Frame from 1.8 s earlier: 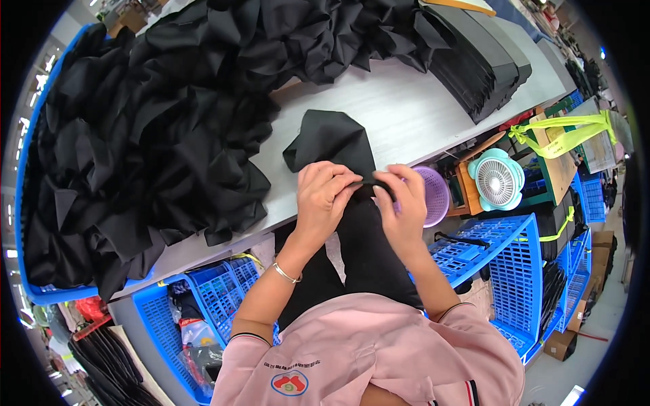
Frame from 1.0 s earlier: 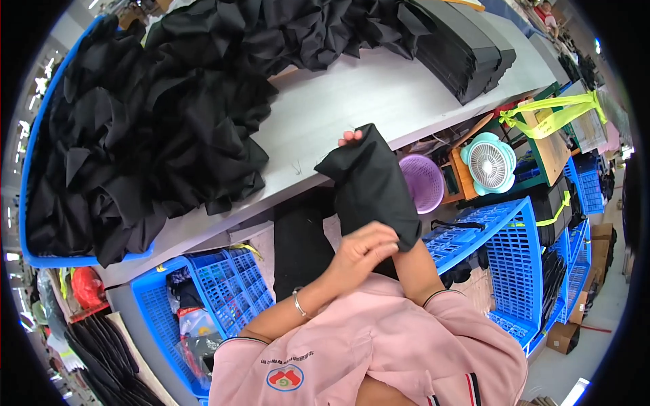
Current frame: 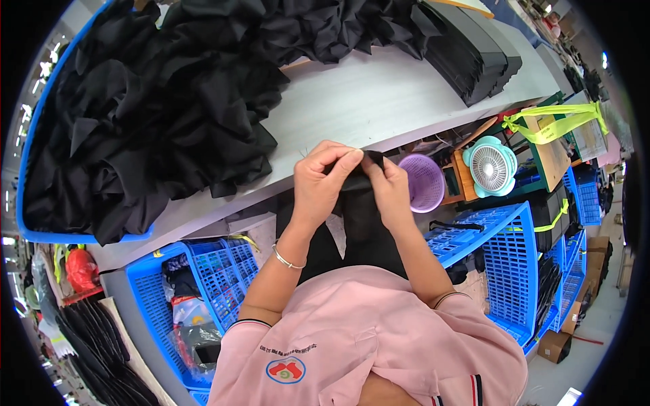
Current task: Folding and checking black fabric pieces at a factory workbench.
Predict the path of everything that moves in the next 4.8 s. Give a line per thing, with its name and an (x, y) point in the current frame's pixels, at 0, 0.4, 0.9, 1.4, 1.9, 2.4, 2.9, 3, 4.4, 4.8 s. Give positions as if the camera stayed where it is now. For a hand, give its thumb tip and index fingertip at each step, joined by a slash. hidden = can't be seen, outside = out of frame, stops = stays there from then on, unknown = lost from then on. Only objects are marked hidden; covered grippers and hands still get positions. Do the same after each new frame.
black fabric cover with loop: (363, 178) (358, 223) (363, 276) (305, 222) (333, 199) (310, 177) (329, 111) (329, 111) (327, 102) (329, 105)
left hand: (351, 155)/(353, 156) (343, 198)/(355, 197) (380, 223)/(392, 207) (339, 162)/(332, 132) (344, 224)/(344, 194) (296, 189)/(298, 170) (303, 169)/(305, 159) (289, 161)/(289, 151) (316, 133)/(301, 123) (300, 143)/(281, 123)
right hand: (364, 167)/(364, 155) (361, 173)/(367, 170) (296, 264)/(293, 263) (344, 202)/(344, 201) (386, 139)/(377, 132) (367, 194)/(367, 185) (398, 104)/(397, 104) (393, 119)/(392, 117) (347, 132)/(361, 115) (364, 133)/(369, 111)

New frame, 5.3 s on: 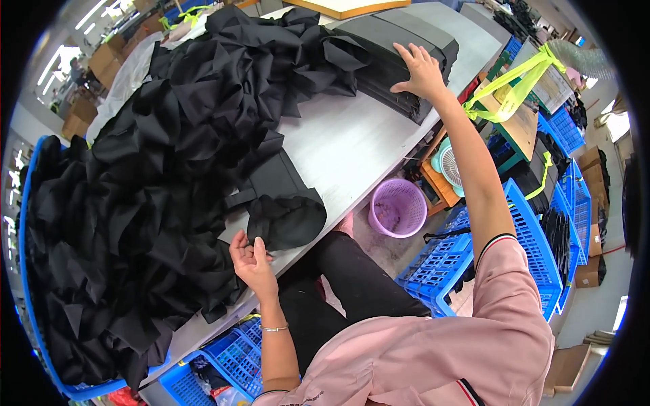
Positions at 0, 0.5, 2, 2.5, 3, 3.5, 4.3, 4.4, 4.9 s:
black fabric cover with loop: (276, 193) (276, 193) (271, 202) (271, 202) (280, 193) (323, 217) (343, 227) (339, 229) (335, 234)
dark gray stiff insert panel: hidden (402, 56) (351, 261) (351, 261) (344, 259) hidden hidden hidden hidden
stack of dark gray panels: (394, 66) (405, 85) (414, 94) stops
left hand: (258, 240)/(244, 231) (259, 239)/(248, 232) (366, 278)/(369, 246) (340, 276)/(333, 260) (273, 236)/(272, 210) (343, 289)/(356, 270) (349, 289)/(345, 263) (349, 290)/(343, 263) (346, 293)/(335, 269)
right hand: (395, 78)/(396, 42) (408, 96)/(414, 71) (398, 299)/(395, 294) (374, 287)/(368, 270) (362, 270)/(358, 249) (342, 248)/(339, 237) (367, 233)/(350, 227) (365, 232)/(348, 228) (358, 237)/(341, 228)

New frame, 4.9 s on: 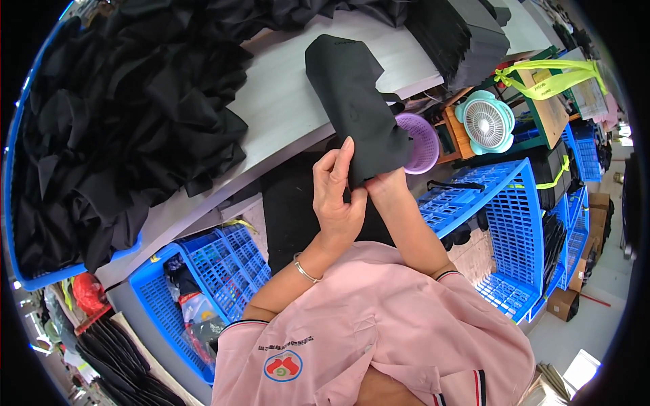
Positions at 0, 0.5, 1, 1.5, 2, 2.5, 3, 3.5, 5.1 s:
black fabric cover with loop: (357, 110) (341, 89) (352, 86) (367, 88) (334, 87) (333, 97) (313, 135) (308, 158) (466, 273)
left hand: (351, 185)/(351, 142) (309, 159)/(301, 133) (315, 162)/(311, 131) (324, 169)/(325, 134) (338, 161)/(343, 161) (323, 171)/(329, 161) (306, 158)/(310, 149) (302, 177)/(298, 162) (379, 294)/(376, 290)
right hand: (379, 124)/(363, 114) (343, 130)/(345, 110) (333, 146)/(334, 124) (340, 151)/(346, 125) (316, 142)/(310, 114) (320, 144)/(330, 148) (349, 157)/(352, 152) (331, 138)/(324, 139) (482, 272)/(483, 271)

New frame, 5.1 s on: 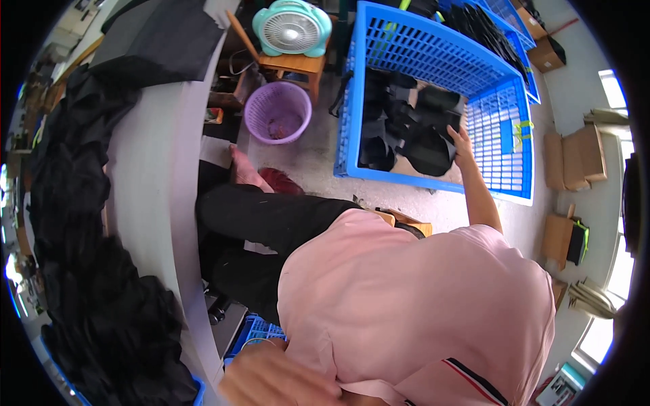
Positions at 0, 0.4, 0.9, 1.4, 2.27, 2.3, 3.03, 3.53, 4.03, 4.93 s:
black fabric cover with loop: hidden hidden (94, 100) (130, 246) (164, 232) (164, 232) (176, 216) (156, 188) (167, 255) (197, 277)
left hand: (276, 334)/(260, 341) outside (188, 371)/(199, 341) (169, 246)/(140, 235) (224, 255)/(200, 240) (228, 256)/(201, 241) (145, 238)/(136, 241) (157, 236)/(161, 226) (121, 262)/(127, 255) (147, 283)/(154, 273)
right hand: (438, 125)/(440, 121) (360, 112)/(361, 102) (96, 95)/(106, 88) (162, 220)/(146, 227) (135, 222)/(132, 214) (133, 216)/(131, 208) (163, 196)/(157, 180) (145, 184)/(140, 170) (201, 234)/(198, 228) (157, 240)/(167, 243)

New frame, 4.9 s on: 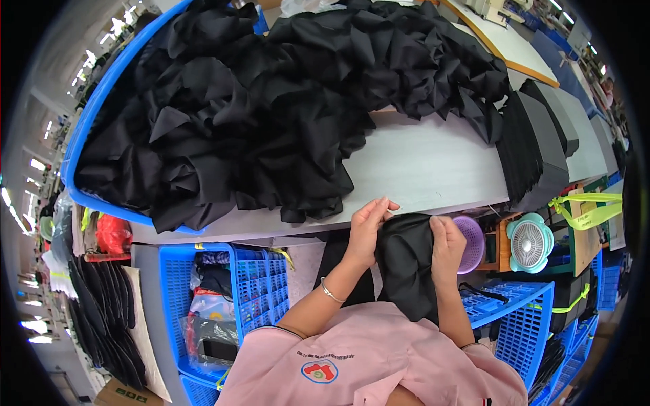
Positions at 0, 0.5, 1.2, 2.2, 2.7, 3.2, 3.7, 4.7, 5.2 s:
black fabric cover with loop: (408, 262) (402, 295) (375, 254) (386, 254) (383, 256) (395, 211) (421, 163) (424, 169) (418, 157)
left hand: (386, 201)/(397, 210) (438, 233)/(447, 221) (410, 232)/(417, 200) (383, 250)/(394, 233) (385, 247)/(396, 232) unknown
right hand: (434, 219)/(428, 226) (366, 262)/(367, 256) (416, 245)/(413, 237) (435, 227)/(441, 214) (426, 236)/(431, 231) (453, 217)/(447, 209) (453, 196)/(459, 187) (445, 198)/(424, 188) (432, 189)/(438, 185)

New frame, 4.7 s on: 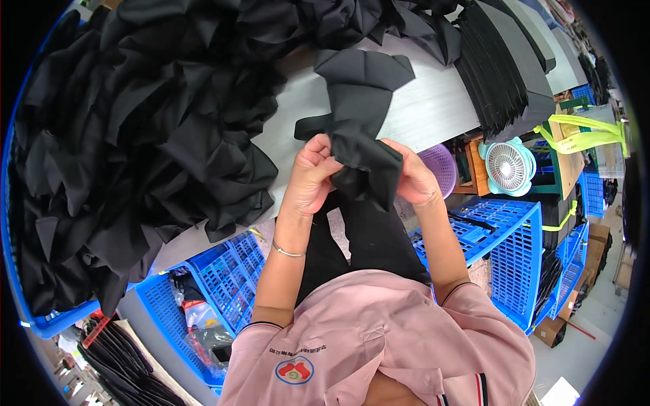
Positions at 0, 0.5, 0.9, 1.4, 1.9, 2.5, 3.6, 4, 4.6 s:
black fabric cover with loop: (361, 127) (347, 112) (349, 111) (356, 118) (357, 122) (357, 122) (357, 122) (356, 117) (425, 153)
dark gray stiff insert panel: hidden hidden hidden hidden (516, 41) (431, 156) (398, 231) (395, 215) hidden
left hand: (342, 159)/(338, 145) (314, 150)/(307, 147) (336, 168)/(309, 142) (351, 128)/(341, 117) (354, 157)/(341, 142) (390, 187)/(416, 186) (411, 244)/(412, 216) (341, 170)/(335, 149) (416, 242)/(445, 231)
right hand: (399, 160)/(367, 145) (379, 145)/(387, 137) (383, 150)/(392, 134) (394, 150)/(403, 129) (510, 61)/(515, 63) (434, 203)/(444, 203) (417, 257)/(416, 241) (412, 230)/(413, 208) (399, 200)/(405, 175)

